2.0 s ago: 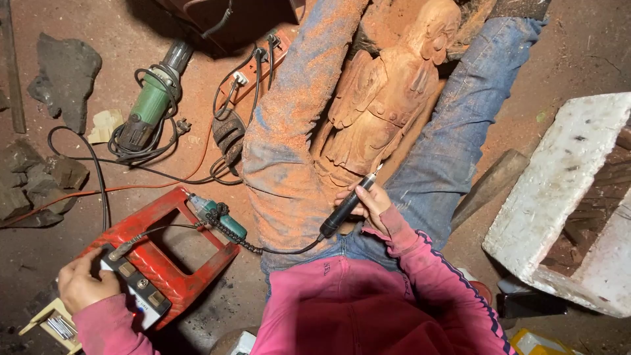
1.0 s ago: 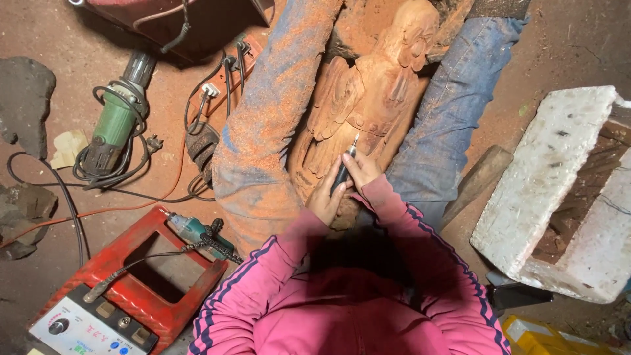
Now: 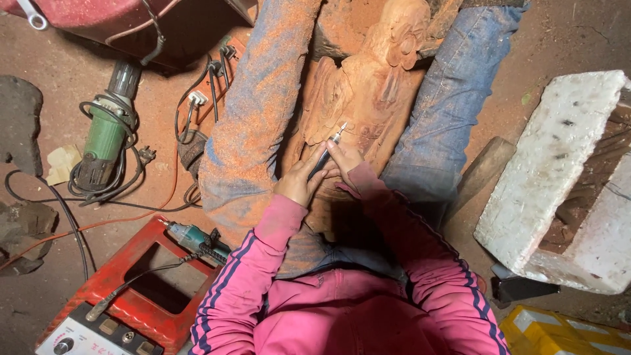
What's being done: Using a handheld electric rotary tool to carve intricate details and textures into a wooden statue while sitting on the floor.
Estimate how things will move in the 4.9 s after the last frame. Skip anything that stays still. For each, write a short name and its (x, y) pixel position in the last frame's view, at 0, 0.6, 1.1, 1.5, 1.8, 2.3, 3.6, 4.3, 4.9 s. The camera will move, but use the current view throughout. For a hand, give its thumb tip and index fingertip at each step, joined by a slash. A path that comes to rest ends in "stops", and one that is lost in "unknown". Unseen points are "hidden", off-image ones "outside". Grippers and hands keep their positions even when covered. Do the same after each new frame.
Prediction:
black rotary carving handpiece: (322, 161) (319, 150) (319, 149) (319, 152) (322, 153) (323, 147) (337, 140) (338, 149) (335, 155)
left hand: (325, 173)/(323, 145) (319, 165)/(323, 139) (318, 164)/(324, 138) (319, 166)/(321, 140) (324, 168)/(322, 141) (324, 161)/(320, 135) (332, 162)/(328, 128) (339, 172)/(328, 138) (338, 173)/(329, 143)
right hand: (331, 142)/(322, 148) (329, 136)/(318, 139) (327, 135)/(315, 138) (325, 137)/(314, 140) (327, 137)/(318, 142) (329, 136)/(321, 150) (345, 120)/(344, 131) (339, 128)/(343, 144) (338, 138)/(340, 154)

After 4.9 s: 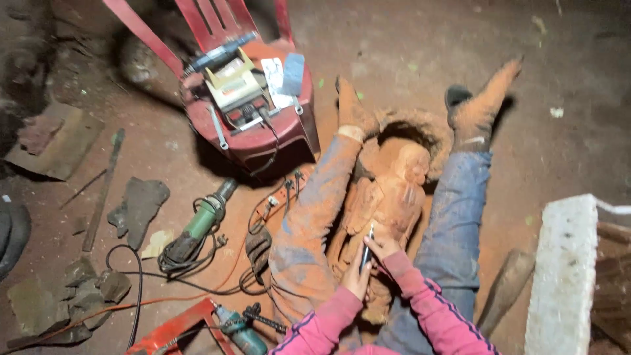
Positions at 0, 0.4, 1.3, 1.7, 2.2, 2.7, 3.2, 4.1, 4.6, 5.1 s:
black rotary carving handpiece: (366, 253) (365, 258) (368, 254) (370, 256) (369, 256) (381, 260) (377, 262) (362, 255) (376, 267) (386, 265)
left hand: (368, 266)/(362, 243) (369, 270)/(363, 245) (371, 265)/(367, 241) (373, 268)/(371, 242) (372, 268)/(370, 243) (384, 276)/(376, 248) (382, 278)/(374, 248) (363, 267)/(365, 242) (381, 284)/(372, 257) (391, 278)/(379, 253)
right hand: (368, 241)/(370, 255) (363, 244)/(368, 261) (370, 239)/(368, 250) (372, 242)/(371, 253) (374, 243)/(372, 256) (380, 244)/(379, 259) (378, 245)/(379, 261) (370, 240)/(362, 252) (375, 250)/(380, 263) (382, 245)/(391, 261)

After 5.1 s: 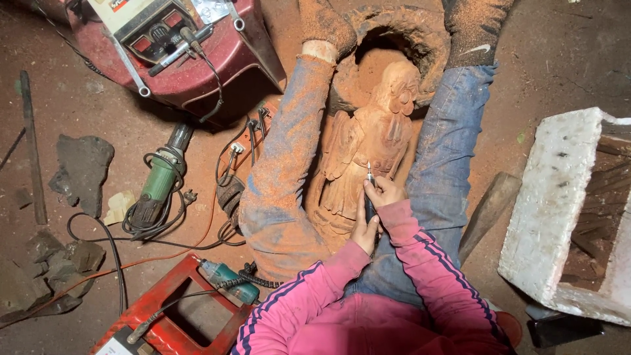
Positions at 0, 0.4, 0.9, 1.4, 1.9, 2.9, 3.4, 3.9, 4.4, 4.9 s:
black rotary carving handpiece: (370, 203) (369, 203) (365, 205) (365, 202) (365, 192) (369, 195) (364, 198) (360, 198) (356, 207) (362, 203)
left hand: (376, 216)/(362, 190) (375, 217)/(362, 192) (372, 217)/(359, 192) (372, 213)/(359, 188) (371, 209)/(356, 182) (374, 209)/(360, 184) (370, 209)/(356, 185) (366, 208)/(352, 187) (360, 218)/(354, 193) (367, 213)/(363, 187)
right hand: (365, 183)/(375, 198) (364, 184)/(374, 199) (360, 185)/(370, 200) (359, 183)/(367, 195) (362, 177)/(366, 180) (367, 180)/(368, 180) (363, 182)/(363, 184) (362, 182)/(361, 184) (352, 192)/(361, 205) (358, 187)/(366, 204)

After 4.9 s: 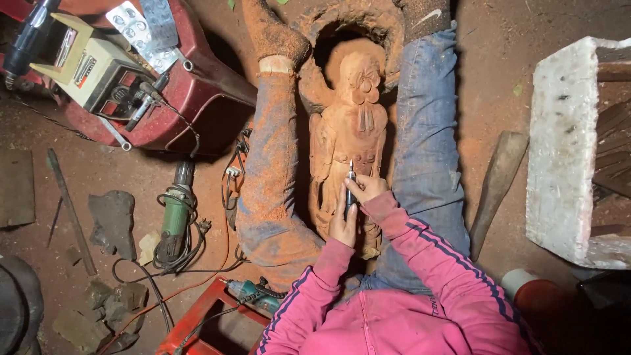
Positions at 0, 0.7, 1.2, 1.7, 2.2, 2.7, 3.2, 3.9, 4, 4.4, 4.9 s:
black rotary carving handpiece: (350, 195) (322, 177) (320, 157) (320, 158) (316, 165) (317, 182) (343, 193) (343, 197) (344, 199) (350, 203) (354, 206)
left hand: (355, 204)/(345, 181) (319, 189)/(326, 165) (314, 167)/(332, 151) (311, 169)/(331, 152) (308, 176)/(327, 155) (310, 193)/(325, 170) (348, 207)/(339, 179) (348, 210)/(339, 183) (350, 213)/(340, 186) (357, 220)/(343, 192) (355, 235)/(342, 205)
right hand: (344, 182)/(358, 195) (329, 157)/(323, 166) (335, 150)/(322, 154) (336, 150)/(323, 154) (332, 154)/(319, 159) (327, 166)/(320, 176) (339, 173)/(347, 191) (342, 177)/(349, 196) (342, 178)/(349, 197) (342, 184)/(353, 200) (358, 175)/(358, 190)

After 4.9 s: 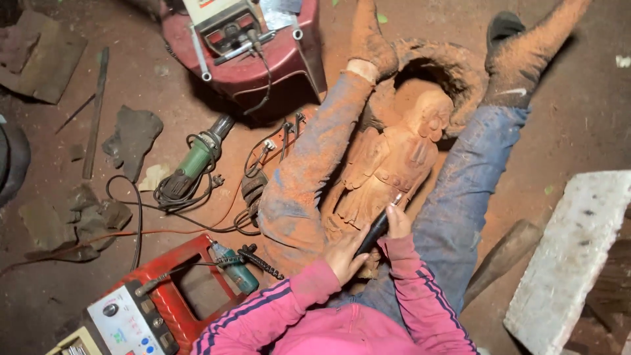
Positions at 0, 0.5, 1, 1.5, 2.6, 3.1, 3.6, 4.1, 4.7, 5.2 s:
black rotary carving handpiece: (376, 230) (393, 235) (396, 231) (384, 231) (374, 234) (390, 237) (419, 233) (418, 224) (424, 223) (427, 222)
left hand: (367, 257)/(368, 225) (329, 203)/(332, 178) (349, 233)/(357, 210) (363, 242)/(370, 243) (373, 248)/(368, 225) (394, 245)/(391, 232) (420, 235)/(420, 228) (419, 223)/(419, 219) (423, 217)/(423, 216) (426, 215)/(426, 215)
right hand: (390, 202)/(383, 215) (424, 208)/(407, 217) (424, 201)/(406, 208) (403, 197)/(390, 206) (370, 218)/(379, 233) (379, 209)/(391, 221) (394, 205)/(413, 209) (390, 196)/(410, 205) (392, 196)/(410, 201) (394, 195)/(413, 200)

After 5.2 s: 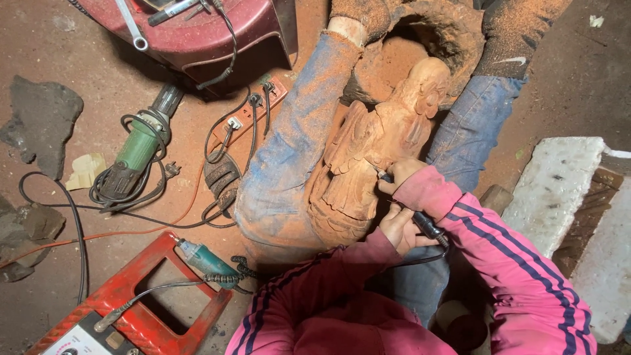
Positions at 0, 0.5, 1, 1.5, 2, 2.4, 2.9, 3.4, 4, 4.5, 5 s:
black rotary carving handpiece: (413, 210) (417, 213) (401, 211) (395, 209) (391, 204) (385, 206) (382, 192) (383, 212) (373, 220) (364, 202) (369, 201)
left hand: (413, 204)/(412, 203) (416, 209)/(414, 208) (409, 216)/(402, 204) (402, 213)/(394, 202) (397, 206)/(386, 191) (391, 207)/(387, 195) (387, 209)/(379, 193) (359, 222)/(367, 218) (371, 229)/(364, 198) (366, 212)/(359, 188) (372, 211)/(369, 184)
right hand: (379, 183)/(396, 185) (384, 185)/(399, 190) (382, 191)/(398, 193) (375, 188)/(392, 191) (379, 183)/(384, 182) (375, 182)/(377, 175) (378, 174)/(375, 175) (388, 180)/(381, 185) (372, 191)/(374, 206) (363, 186)/(363, 201) (371, 185)/(367, 197)

